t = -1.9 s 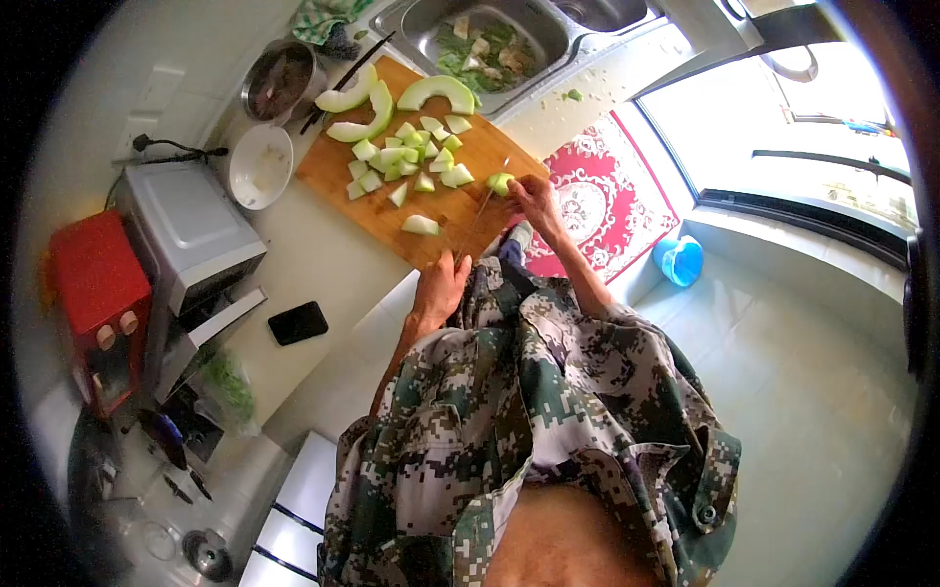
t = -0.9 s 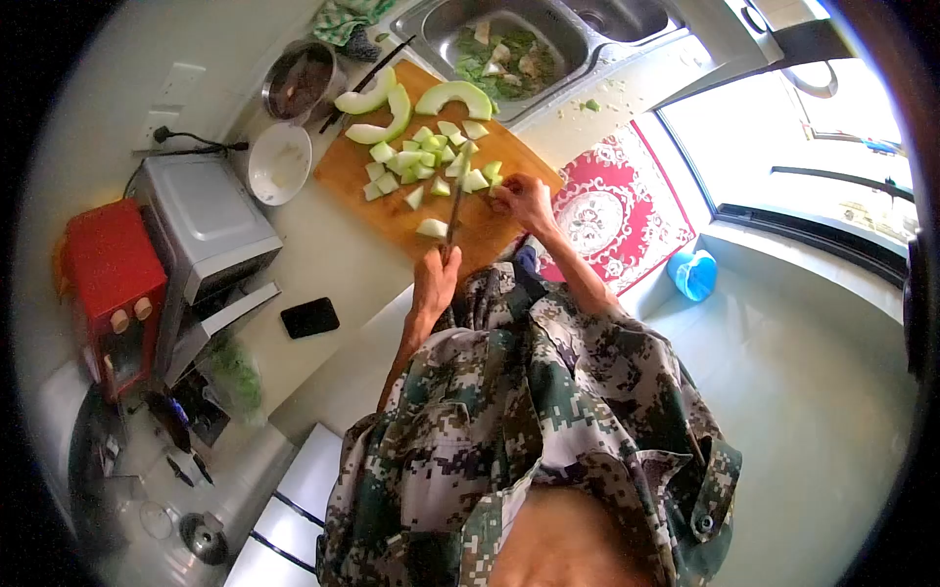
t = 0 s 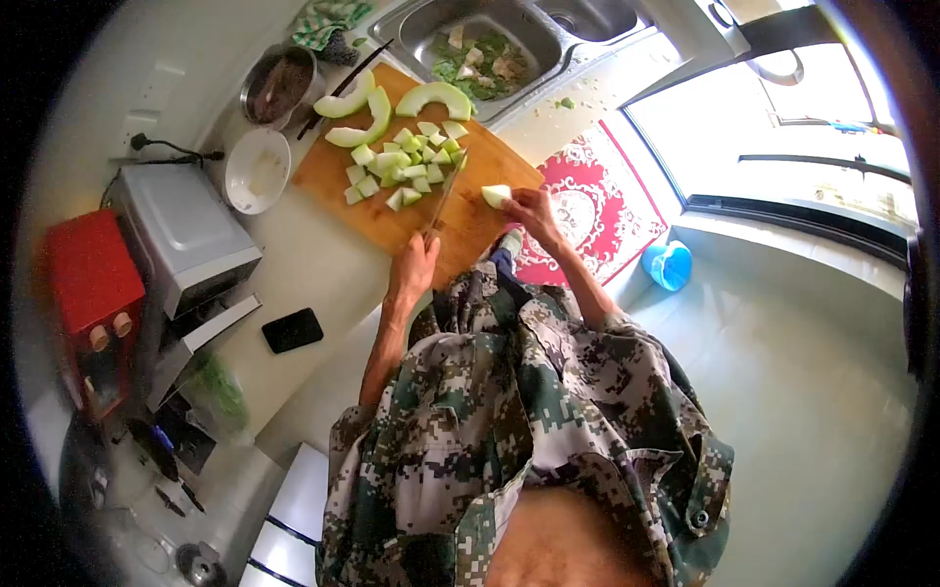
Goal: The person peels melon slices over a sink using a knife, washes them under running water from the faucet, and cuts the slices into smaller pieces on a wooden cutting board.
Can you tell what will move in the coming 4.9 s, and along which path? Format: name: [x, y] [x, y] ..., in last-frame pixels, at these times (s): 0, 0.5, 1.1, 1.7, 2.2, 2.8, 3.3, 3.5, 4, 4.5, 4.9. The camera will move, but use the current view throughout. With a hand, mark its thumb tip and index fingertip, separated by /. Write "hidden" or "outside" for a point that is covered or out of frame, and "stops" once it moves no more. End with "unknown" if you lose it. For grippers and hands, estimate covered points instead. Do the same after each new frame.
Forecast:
kitchen knife: [444, 201] [468, 220] [463, 216] [469, 225] [404, 224] [401, 250] [413, 255] [440, 246] [453, 181] [420, 183] [447, 209]
long curved melon slice: [373, 126] [373, 126] [373, 126] [373, 126] [373, 126] [367, 128] [371, 117] [377, 85] [522, 129] [487, 186] [487, 191]
melon wedge: [496, 195] [486, 191] [486, 193] [484, 195] [435, 199] hidden hidden hidden hidden hidden hidden
pile of melon cubes: [405, 161] [405, 161] [405, 161] [405, 161] [405, 161] [405, 161] [405, 161] [405, 161] [404, 166] [386, 163] [390, 169]
left hand: [444, 236]/[431, 247] [458, 263]/[443, 269] [457, 260]/[444, 268] [459, 265]/[443, 272] [401, 265]/[392, 275] [389, 308]/[372, 303] [397, 309]/[388, 314] [423, 293]/[409, 296] [449, 225]/[434, 234] [418, 229]/[411, 238] [431, 256]/[417, 263]
right hand: [504, 200]/[503, 199] [498, 199]/[507, 192] [499, 198]/[503, 203] [490, 202]/[497, 209] [464, 199]/[460, 185] [369, 140]/[359, 132] [367, 120]/[369, 109] [388, 85]/[393, 87] [536, 144]/[536, 140] [496, 194]/[491, 184] [501, 186]/[515, 162]

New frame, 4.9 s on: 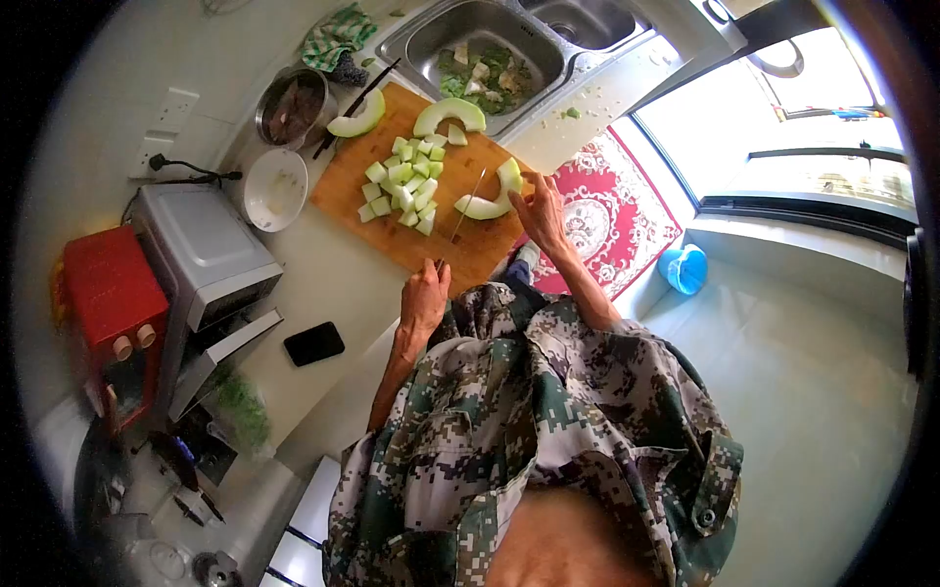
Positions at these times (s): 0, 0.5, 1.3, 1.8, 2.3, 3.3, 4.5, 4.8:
kitchen knife: [461, 220] [460, 224] [465, 229] [453, 225] [437, 226] [470, 232] [471, 225] [470, 222]

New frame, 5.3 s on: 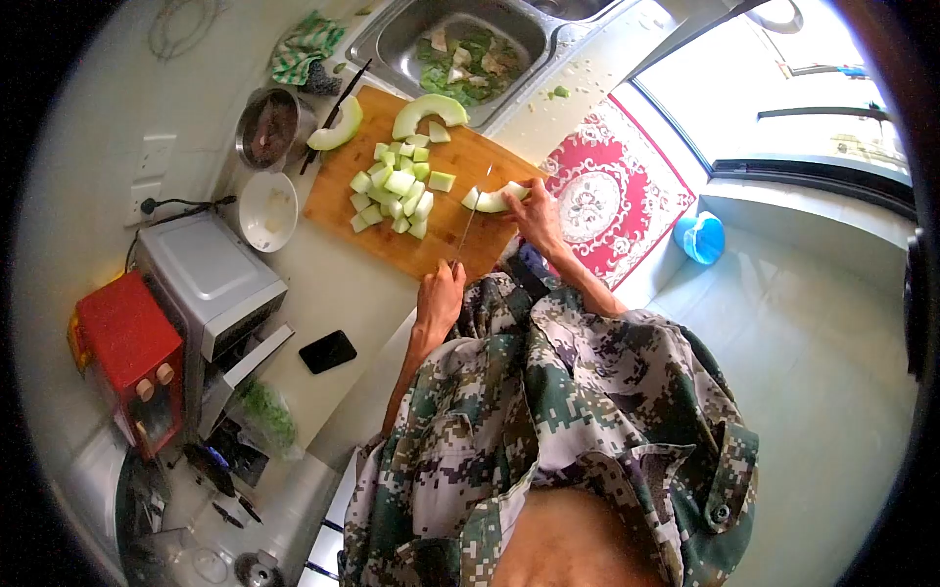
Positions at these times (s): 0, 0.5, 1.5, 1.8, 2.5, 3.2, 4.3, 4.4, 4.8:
kitchen knife: [470, 220] [473, 219] [461, 215] [481, 227] [485, 223] [485, 230] [457, 210] [460, 209] [437, 214]
arched melon slice: [430, 106] [430, 106] [430, 106] [430, 106] [430, 106] [430, 106] [414, 111] [412, 117] [405, 131]
left hand: [461, 262]/[450, 273] [467, 264]/[455, 277] [461, 257]/[454, 271] [471, 270]/[457, 277] [476, 268]/[462, 275] [479, 275]/[465, 282] [464, 255]/[453, 262] [458, 250]/[446, 258] [428, 259]/[419, 268]
right hand: [506, 195]/[520, 188] [506, 199]/[519, 195] [503, 207]/[518, 206] [502, 209]/[517, 215] [506, 206]/[516, 216] [499, 209]/[508, 214] [428, 121]/[430, 104] [434, 127]/[437, 109] [421, 144]/[431, 130]

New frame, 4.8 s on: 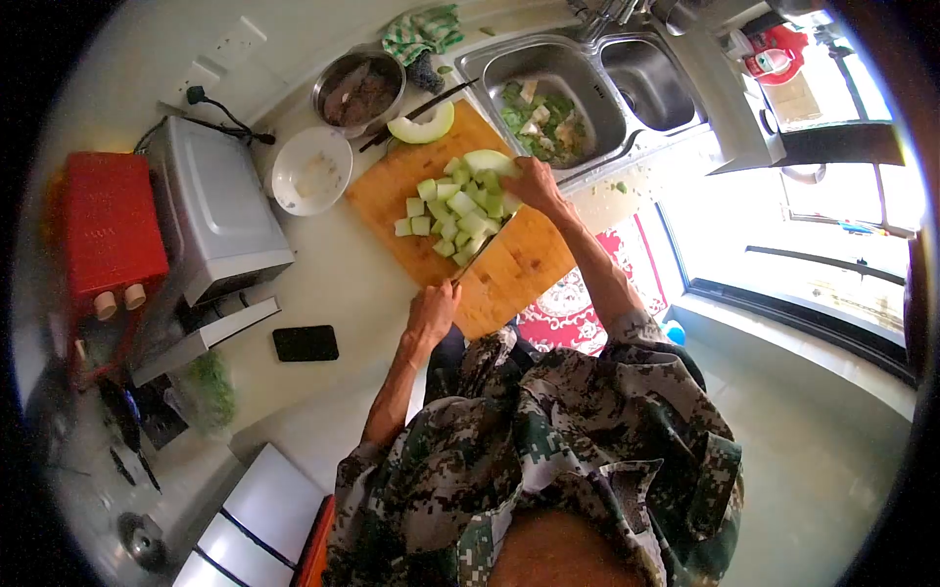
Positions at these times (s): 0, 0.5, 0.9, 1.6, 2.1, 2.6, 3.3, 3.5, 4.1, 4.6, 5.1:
kitchen knife: [483, 249] [459, 234] [496, 261] [496, 292] [507, 256] [505, 251] [513, 260] [512, 256] [518, 257] stops
arched melon slice: [492, 163] [514, 142] [532, 250] [547, 244] [540, 242] [537, 248] [538, 252] [538, 252] [541, 255] stops
pile of melon cubes: [454, 210] [436, 195] stops
left hand: [460, 288]/[445, 293] [446, 277]/[430, 287] [488, 289]/[472, 294] [466, 335]/[450, 337] [491, 300]/[474, 305] [496, 291]/[480, 294] [501, 298]/[484, 306] [498, 293]/[481, 300] [498, 291]/[482, 298] [495, 300]/[477, 307] [506, 296]/[491, 301]
right hand: [500, 181]/[509, 172] [519, 166]/[529, 159] [523, 265]/[548, 261] [550, 274]/[571, 246] [530, 276]/[560, 252] [528, 280]/[549, 282] [527, 277]/[545, 281] [528, 274]/[545, 278] [521, 282]/[550, 265] [524, 287]/[549, 257] [528, 287]/[550, 255]

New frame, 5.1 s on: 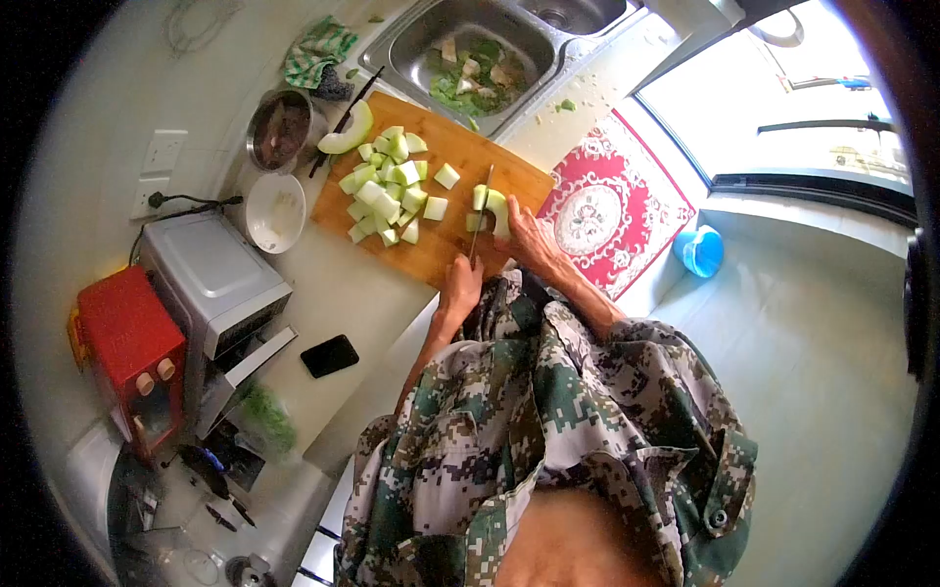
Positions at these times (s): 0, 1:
kitchen knife: [480, 220] [445, 206]
left hand: [481, 255]/[470, 265] [454, 250]/[445, 265]
right hand: [501, 239]/[512, 200] [454, 215]/[458, 210]

